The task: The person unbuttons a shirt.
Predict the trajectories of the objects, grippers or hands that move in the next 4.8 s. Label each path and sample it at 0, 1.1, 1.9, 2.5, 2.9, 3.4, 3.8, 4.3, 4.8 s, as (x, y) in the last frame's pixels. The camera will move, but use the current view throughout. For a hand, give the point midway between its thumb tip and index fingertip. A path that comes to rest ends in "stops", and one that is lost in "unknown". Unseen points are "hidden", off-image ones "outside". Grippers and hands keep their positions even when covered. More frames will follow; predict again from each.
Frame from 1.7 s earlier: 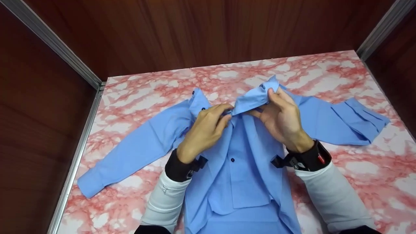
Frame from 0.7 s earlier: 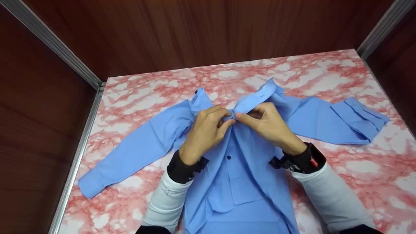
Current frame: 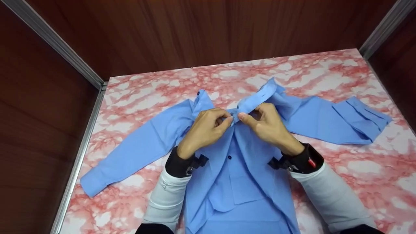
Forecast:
light blue button-up shirt: (239, 153) (236, 152) (237, 152) (230, 150) stops
left hand: (235, 119) (241, 117) (238, 115) (208, 102) (230, 106) (229, 119) (233, 115) (235, 118) (234, 114)
right hand: (241, 113) (239, 111) (246, 102) (269, 86) (266, 88) (264, 89) (243, 104) (239, 113) (240, 112)

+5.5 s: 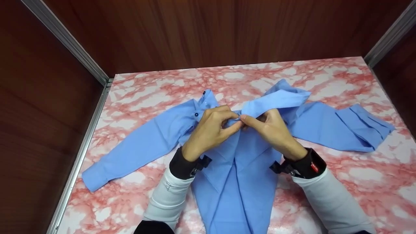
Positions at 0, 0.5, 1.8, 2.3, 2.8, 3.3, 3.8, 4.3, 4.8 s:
left hand: (244, 120) (245, 122) (213, 109) (242, 117) (242, 131) (237, 123) (230, 124) (232, 125) (241, 119)
right hand: (244, 114) (243, 115) (275, 97) (277, 101) (272, 104) (273, 102) (270, 101) (268, 101) (244, 116)

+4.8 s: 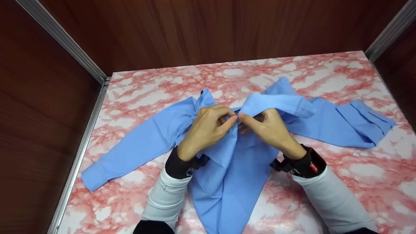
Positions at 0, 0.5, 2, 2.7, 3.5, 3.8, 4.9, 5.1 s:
left hand: (240, 117) (236, 117) (245, 120) (246, 122) (190, 125) (191, 167) (212, 101) (213, 111)
right hand: (243, 114) (244, 113) (243, 113) (244, 110) (286, 92) (288, 137) (270, 96) (274, 98)

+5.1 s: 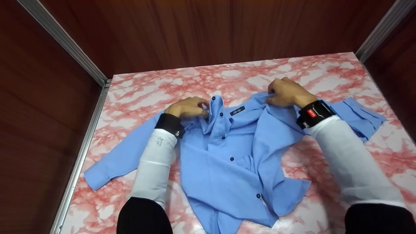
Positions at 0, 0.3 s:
left hand: (213, 110) (207, 117)
right hand: (271, 96) (281, 76)

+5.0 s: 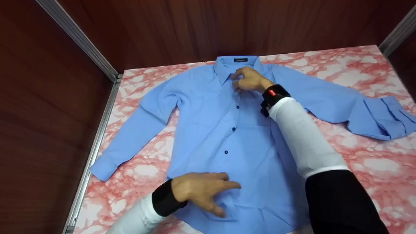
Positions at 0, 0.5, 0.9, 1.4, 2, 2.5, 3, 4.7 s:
light blue button-up shirt: (237, 133) (241, 133) (243, 134) (245, 133) (245, 137) (248, 139) (248, 139) hidden
left hand: (234, 196) (255, 100) (262, 81) (257, 76) (285, 175) (322, 224) (252, 153) unknown

